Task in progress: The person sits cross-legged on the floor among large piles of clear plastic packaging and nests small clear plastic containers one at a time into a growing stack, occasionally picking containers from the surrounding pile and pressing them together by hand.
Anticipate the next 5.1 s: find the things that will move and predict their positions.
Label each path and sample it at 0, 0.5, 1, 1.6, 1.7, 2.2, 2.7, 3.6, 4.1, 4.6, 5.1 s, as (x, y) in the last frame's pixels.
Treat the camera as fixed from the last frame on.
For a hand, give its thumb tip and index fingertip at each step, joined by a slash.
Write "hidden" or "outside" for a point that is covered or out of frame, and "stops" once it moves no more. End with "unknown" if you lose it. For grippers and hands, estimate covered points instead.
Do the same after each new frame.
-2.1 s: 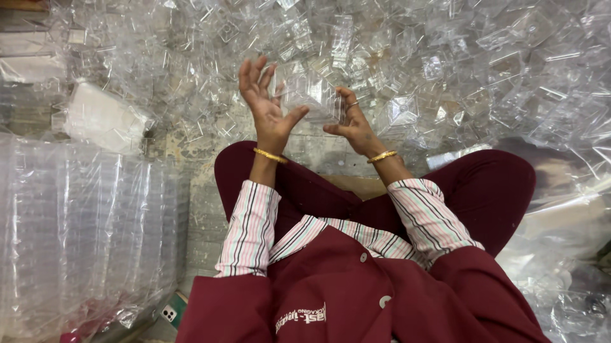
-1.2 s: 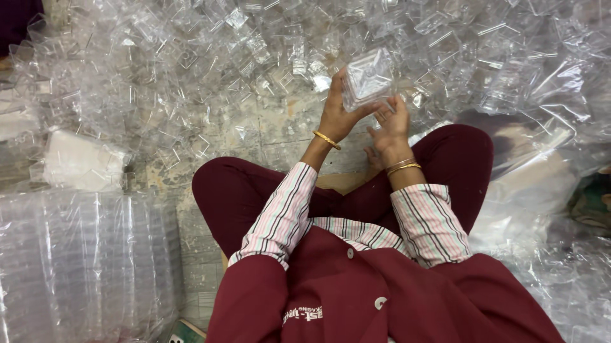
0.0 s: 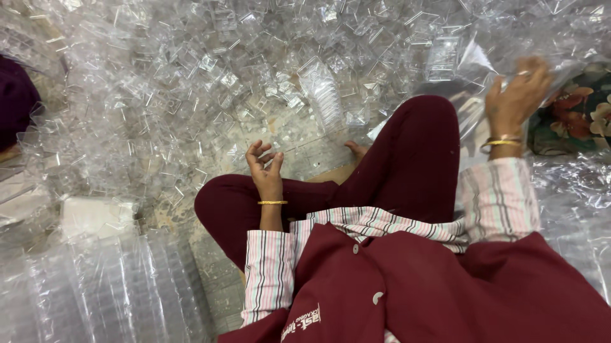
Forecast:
clear plastic sleeve bag: (506, 81) (526, 73) (416, 105) (285, 112) (274, 133) (315, 158) (321, 134) (319, 121) (266, 154) (373, 143) (330, 164)
left hand: (281, 154)/(260, 141) (281, 152)/(266, 140) (363, 148)/(368, 129) (188, 168)/(173, 170) (185, 180)/(153, 193) (312, 173)/(312, 169) (294, 170)/(275, 157) (270, 167)/(263, 167) (263, 138)/(249, 97) (340, 182)/(349, 164) (344, 88)/(334, 57)
right hand: (496, 79)/(523, 61) (558, 35)/(559, 31) (363, 166)/(367, 145) (408, 88)/(409, 89) (403, 100)/(397, 102) (337, 179)/(335, 155) (347, 168)/(351, 169) (355, 127)/(339, 116) (305, 231)/(251, 227) (384, 135)/(382, 98) (327, 123)/(353, 94)

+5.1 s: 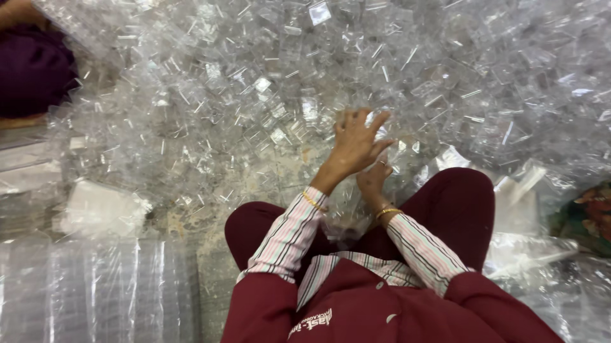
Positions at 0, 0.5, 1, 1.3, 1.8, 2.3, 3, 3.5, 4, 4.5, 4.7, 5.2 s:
stack of nested clear plastic containers: (370, 136) (324, 160) (317, 158) (292, 145) (286, 181) (308, 171) (366, 213) (356, 211) (349, 190) stops
clear plastic sleeve bag: (351, 205) (338, 189) (361, 121) (342, 186) (336, 119) (359, 117) (362, 213) (346, 226) (353, 229) (351, 224) (346, 221) (346, 221)
left hand: (390, 143)/(387, 113) (299, 161)/(289, 141) (306, 194)/(287, 161) (305, 189)/(280, 161) (293, 227)/(269, 192) (299, 213)/(270, 186) (346, 275)/(348, 256) (337, 291)/(342, 274) (220, 205)/(206, 196) (242, 164)/(222, 162) (271, 149)/(256, 146) (309, 155)/(291, 139)
right hand: (357, 165)/(388, 144) (345, 167)/(356, 139) (346, 137)/(344, 136) (380, 155)/(375, 133) (406, 108)/(377, 66) (387, 138)/(347, 111) (313, 264)/(278, 257) (291, 260)/(272, 257) (324, 229)/(322, 222) (323, 226)/(321, 221) (321, 216)/(318, 209) (347, 168)/(347, 159)

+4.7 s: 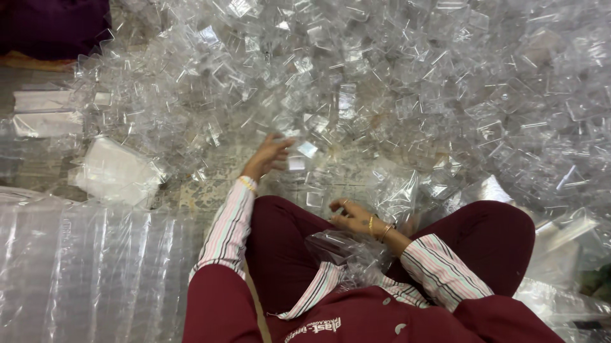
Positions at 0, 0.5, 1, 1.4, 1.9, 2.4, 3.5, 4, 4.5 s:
short stack of clear plastic containers: hidden hidden (358, 162) (358, 163) (387, 162) (370, 167) (407, 157) (386, 153) (363, 185)
left hand: (296, 139)/(280, 132) (333, 152)/(318, 131) (363, 176)/(346, 147) (351, 178)/(347, 143) (348, 177)/(337, 146) (364, 181)/(352, 160) (336, 153)/(351, 137) (335, 136)/(334, 123) (348, 160)/(360, 149)
right hand: (334, 218)/(332, 209) (371, 174)/(372, 164) (368, 177)/(377, 147) (362, 193)/(366, 161) (383, 171)/(397, 146) (379, 175)/(386, 147) (425, 153)/(407, 142) (396, 159)/(403, 135) (373, 185)/(365, 167)

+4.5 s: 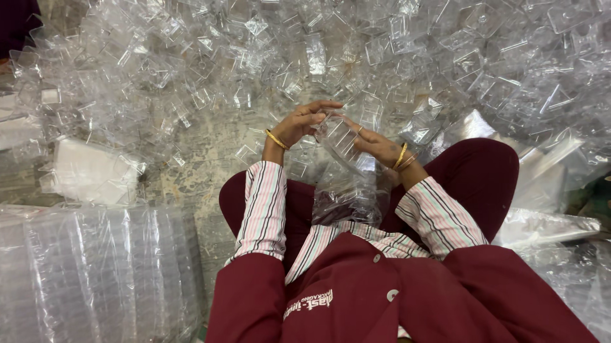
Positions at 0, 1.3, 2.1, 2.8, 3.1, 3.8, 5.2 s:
short stack of clear plastic containers: (342, 140) (331, 124) (299, 142) (187, 213) (193, 210) stops
left hand: (323, 117)/(335, 103) (317, 112)/(303, 74) (307, 155)/(311, 151) (216, 197)/(187, 215) (243, 197)/(236, 205) (312, 112)/(302, 95) (337, 134)/(339, 113)
right hand: (355, 139)/(345, 122) (346, 140)/(347, 107) (327, 151)/(330, 111) (315, 160)/(321, 147) (331, 149)/(331, 135) (366, 123)/(378, 94) (341, 150)/(341, 115)

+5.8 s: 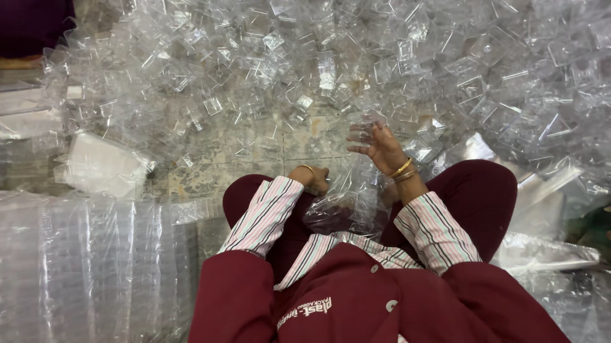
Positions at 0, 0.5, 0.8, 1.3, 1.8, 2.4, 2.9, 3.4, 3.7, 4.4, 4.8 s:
long stack of clear plastic containers: (368, 129) (345, 138) (346, 135) (358, 129) (342, 133) (349, 132) (378, 120) (352, 122) (351, 128) (364, 128) (346, 135)
left hand: (322, 195)/(324, 177) (330, 152)/(328, 117) (338, 146)/(331, 115) (320, 128)/(310, 112) (331, 121)/(314, 96) (331, 118)/(308, 91) (356, 158)/(346, 115) (347, 130)/(336, 112) (338, 129)/(337, 125) (306, 110)/(293, 94) (308, 117)/(308, 99)
right hand: (376, 129)/(364, 117) (344, 154)/(355, 123) (345, 154)/(357, 122) (361, 132)/(361, 117) (347, 143)/(351, 122) (353, 137)/(359, 116) (397, 121)/(388, 101) (349, 135)/(371, 106) (344, 143)/(367, 114) (368, 128)/(362, 116) (353, 135)/(352, 120)

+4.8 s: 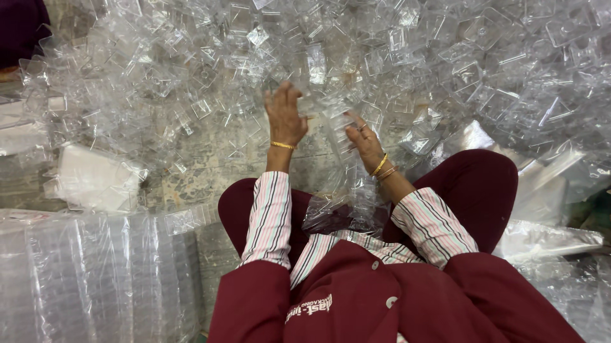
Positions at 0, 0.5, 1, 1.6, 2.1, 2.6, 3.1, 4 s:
short stack of clear plastic containers: (192, 217) (192, 217) (192, 217) (192, 217) (173, 216) (185, 213) (202, 198) (216, 166)
long stack of clear plastic containers: (341, 129) (342, 147) (334, 136) (338, 130) (350, 115) (360, 122) (346, 136) (292, 161)
left hand: (301, 112)/(299, 94) (315, 137)/(342, 118) (318, 125)/(316, 104) (338, 134)/(319, 106) (188, 196)/(150, 205) (203, 199)/(163, 214) (220, 188)/(182, 202) (189, 220)/(145, 161)
right hand: (347, 128)/(346, 113) (340, 145)/(340, 120) (343, 148)/(342, 116) (361, 132)/(349, 109) (374, 121)/(355, 101) (381, 117)/(348, 115) (371, 135)/(348, 120) (329, 181)/(334, 151)

